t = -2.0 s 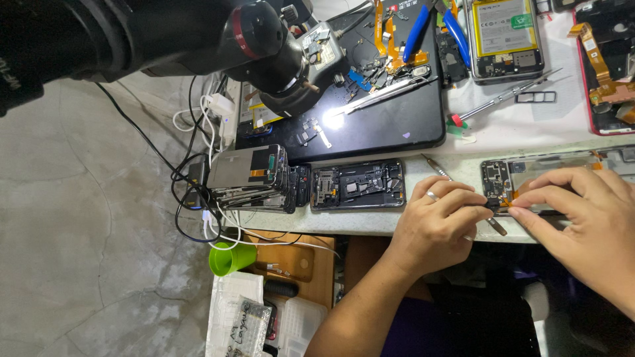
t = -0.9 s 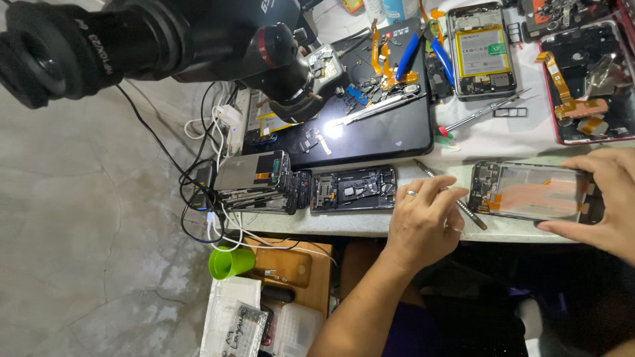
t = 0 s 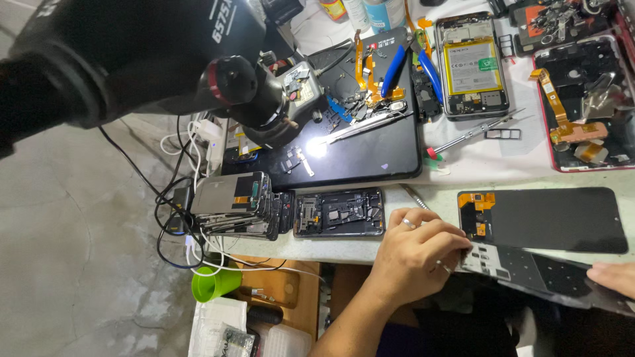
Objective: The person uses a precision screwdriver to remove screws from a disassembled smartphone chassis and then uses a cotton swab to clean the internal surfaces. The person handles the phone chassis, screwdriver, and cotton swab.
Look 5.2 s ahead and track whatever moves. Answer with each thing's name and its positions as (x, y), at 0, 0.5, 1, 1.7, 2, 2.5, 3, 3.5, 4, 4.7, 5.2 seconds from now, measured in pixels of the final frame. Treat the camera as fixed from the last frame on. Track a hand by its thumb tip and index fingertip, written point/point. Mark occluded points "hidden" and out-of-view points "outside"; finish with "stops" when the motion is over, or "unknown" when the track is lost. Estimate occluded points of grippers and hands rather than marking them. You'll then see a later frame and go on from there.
phone chassis with orange flex cables: (541, 276) (545, 279) (541, 281) (549, 263) (548, 265) (545, 261) (549, 252) (545, 237) (546, 235) (543, 195) (531, 190)
left hand: (459, 254)/(464, 246) (457, 256)/(467, 244) (458, 258)/(466, 247) (458, 249)/(468, 237) (459, 247)/(470, 238) (435, 252)/(460, 232) (439, 264)/(459, 248) (444, 280)/(447, 263) (459, 290)/(453, 267) (465, 250)/(461, 227) (455, 232)/(453, 231)
right hand: (592, 290)/(584, 264) (600, 314)/(595, 278) (602, 313)/(590, 282) (625, 277)/(616, 264) (632, 279)/outside outside (620, 260)/(624, 232) (594, 249)/(597, 223) (599, 234)/(597, 224) (601, 185)/(581, 187) (584, 173)/(559, 172)

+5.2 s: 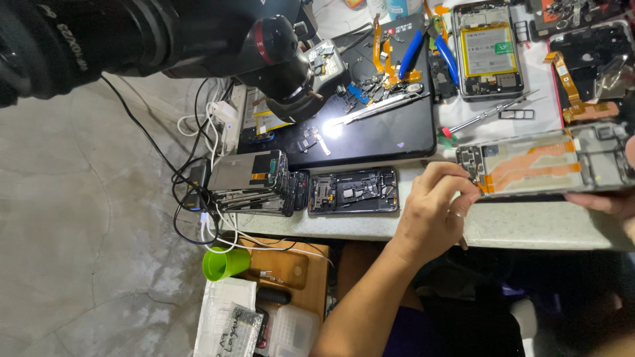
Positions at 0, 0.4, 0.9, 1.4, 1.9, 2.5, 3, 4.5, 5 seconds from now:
left hand: (471, 197)/(470, 194) (477, 185)/(469, 184) (478, 193)/(472, 189) (474, 197)/(468, 196) (478, 194)/(473, 191) (478, 195)/(473, 192) (483, 197)/(478, 192) (472, 189)/(447, 167) (472, 194)/(469, 176)
right hand: (594, 154)/(569, 154) (516, 191)/(518, 166) (516, 186)/(520, 151) (517, 188)/(520, 153) (520, 187)/(523, 151) (515, 189)/(522, 151) (519, 187)/(527, 147) (516, 183)/(517, 178) (576, 193)/(557, 209)

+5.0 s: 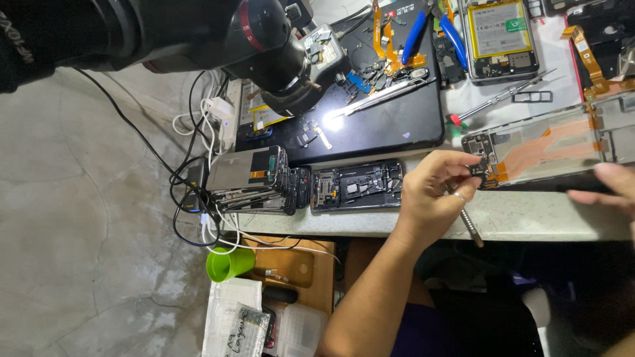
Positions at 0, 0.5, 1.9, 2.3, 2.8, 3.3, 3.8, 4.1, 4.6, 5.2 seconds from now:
left hand: (480, 184)/(476, 165) (479, 191)/(479, 163) (481, 188)/(482, 163) (480, 185)/(482, 159) (480, 185)/(485, 160) (482, 187)/(486, 161) (478, 188)/(486, 160) (482, 181)/(465, 173) (484, 180)/(470, 144) (482, 181)/(470, 149)
right hand: (589, 178)/(568, 195) (585, 178)/(576, 170) (499, 185)/(504, 136) (503, 190)/(502, 176) (500, 193)/(506, 187) (499, 191)/(505, 183) (497, 195)/(500, 183) (497, 188)/(501, 182) (513, 189)/(502, 181) (509, 201)/(502, 192)

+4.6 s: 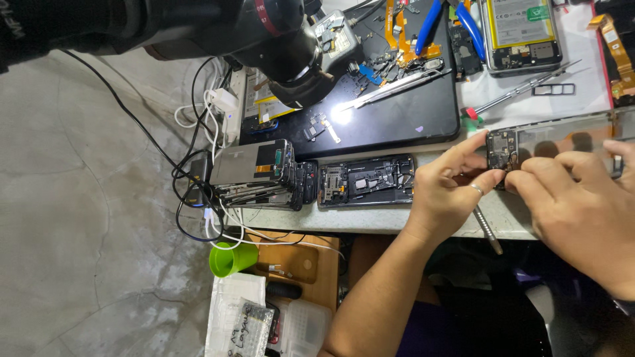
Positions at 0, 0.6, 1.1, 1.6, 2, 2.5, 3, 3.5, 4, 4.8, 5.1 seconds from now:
phone chassis with orange flex cables: (569, 143) (561, 143) (566, 145) (572, 147) (571, 148) (571, 148) (568, 136) (564, 136) (573, 156) (582, 144) (587, 143)
left hand: (500, 175)/(486, 138) (499, 176)/(486, 143) (498, 180)/(487, 139) (500, 180)/(491, 139) (501, 182)/(494, 144) (501, 184)/(497, 145) (496, 172)/(491, 144) (491, 176)/(486, 166) (504, 178)/(502, 168) (514, 184)/(504, 168) (527, 198)/(517, 176)
right hand: (531, 185)/(519, 177) (527, 198)/(520, 188) (526, 196)/(513, 181) (523, 194)/(535, 183) (520, 193)/(520, 191) (523, 192)/(527, 190) (580, 177)/(581, 183) (546, 196)/(536, 178) (546, 185)/(523, 183) (569, 177)/(546, 180) (565, 176)/(555, 182)

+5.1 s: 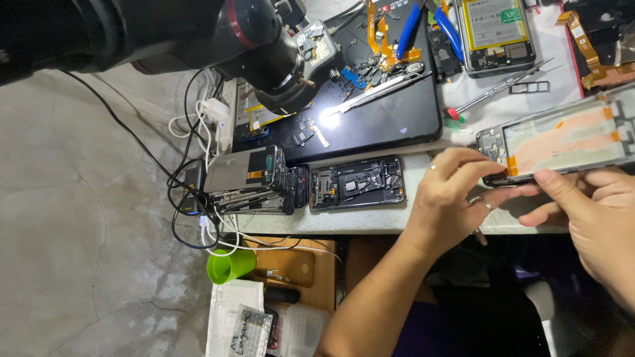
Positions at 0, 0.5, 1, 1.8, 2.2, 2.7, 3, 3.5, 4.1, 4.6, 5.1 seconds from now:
left hand: (508, 193)/(496, 172) (500, 190)/(496, 186) (506, 190)/(499, 184) (497, 185)/(489, 179) (498, 184)/(492, 182) (496, 192)/(497, 185) (494, 200)/(499, 187) (498, 190)/(497, 185) (495, 199)/(496, 185) (490, 192)/(497, 179) (492, 190)/(490, 185)
right hand: (545, 170)/(537, 177) (547, 169)/(543, 170) (543, 171)/(545, 172) (534, 173)/(537, 163) (533, 175)/(533, 156) (536, 177)/(542, 153) (534, 178)/(542, 154) (536, 178)/(545, 152) (533, 177)/(537, 161) (532, 174)/(537, 156) (532, 172)/(539, 147)

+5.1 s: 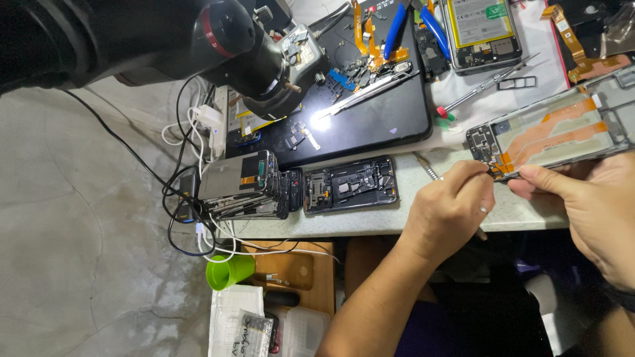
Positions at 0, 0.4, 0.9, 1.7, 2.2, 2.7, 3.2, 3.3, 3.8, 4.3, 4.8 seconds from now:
phone chassis with orange flex cables: (551, 129) (550, 130) (558, 128) (580, 145) (561, 164) (579, 209) (580, 220) (577, 220) (573, 188) (565, 182) (561, 178)
black display panel with orange flex: hidden hidden hidden hidden hidden (566, 163) (558, 166) (561, 164) (563, 131) (575, 116) (565, 108)
left hand: (487, 189)/(485, 184) (491, 194)/(491, 183) (495, 190)/(487, 179) (508, 200)/(497, 126) (500, 200)/(499, 132) (475, 208)/(504, 196) (471, 209)/(502, 198) (473, 204)/(503, 195) (495, 211)/(517, 170) (520, 213)/(504, 183) (521, 210)/(500, 184)
right hand: (528, 169)/(535, 143) (526, 169)/(526, 158) (533, 166)/(537, 147) (584, 174)/(563, 199) (626, 183)/(610, 183) (629, 189)/(615, 180) (605, 186)/outside (614, 175)/outside (625, 130)/(619, 119) outside/(626, 114) (612, 142)/(610, 112)

